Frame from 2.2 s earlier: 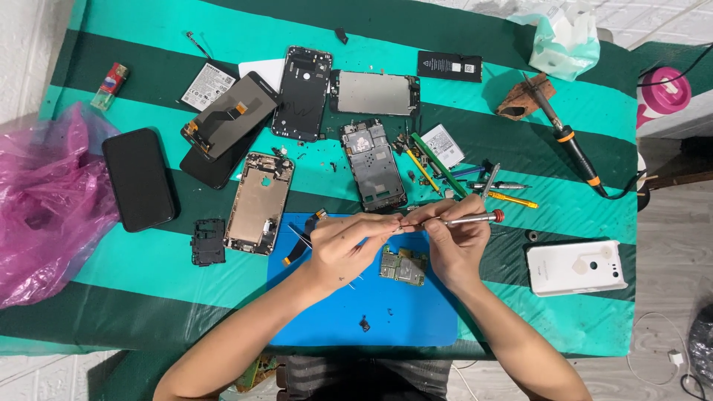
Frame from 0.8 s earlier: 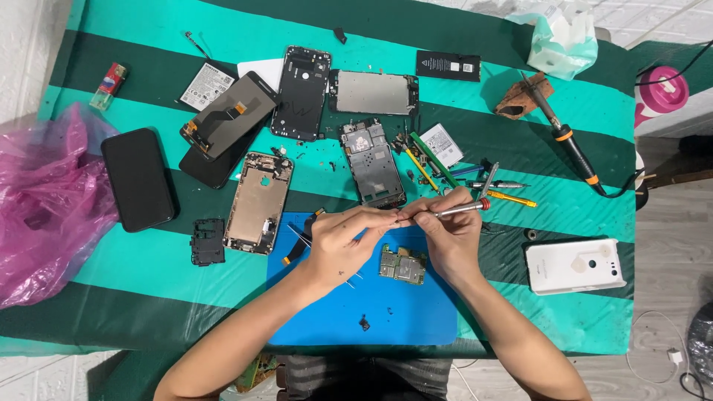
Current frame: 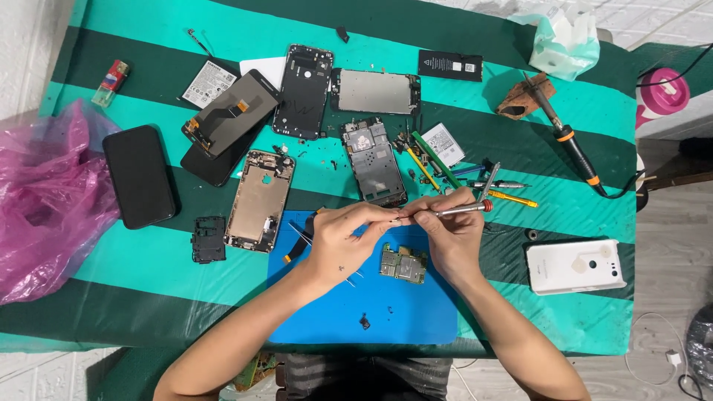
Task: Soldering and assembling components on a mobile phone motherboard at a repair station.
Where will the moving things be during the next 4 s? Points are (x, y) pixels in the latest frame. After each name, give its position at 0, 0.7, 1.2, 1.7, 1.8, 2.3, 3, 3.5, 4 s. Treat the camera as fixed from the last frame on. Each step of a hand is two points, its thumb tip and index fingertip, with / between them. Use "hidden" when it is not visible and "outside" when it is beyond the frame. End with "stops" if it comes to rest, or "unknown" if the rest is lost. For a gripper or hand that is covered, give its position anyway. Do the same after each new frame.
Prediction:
silver precision screwdriver with red cap: (451, 212) (452, 213) (451, 211) (450, 210) (450, 209) (464, 218) (448, 238) (442, 242) (440, 270)
tiny black phone component: (397, 219) (396, 220) (395, 221) (395, 221) (395, 220) (395, 211) (403, 220) (406, 226) (408, 240)
left hand: (394, 215)/(404, 214) (393, 215)/(402, 213) (394, 217)/(401, 214) (392, 218)/(399, 215) (393, 217)/(400, 215) (391, 212)/(401, 204) (390, 216)/(405, 215) (397, 222)/(406, 222) (406, 248)/(405, 236)
right hand: (416, 212)/(435, 211) (417, 213)/(436, 211) (415, 214)/(434, 211) (416, 213)/(434, 211) (419, 212)/(436, 211) (465, 213)/(434, 225) (409, 218)/(405, 216) (412, 221)/(410, 228) (410, 250)/(416, 240)

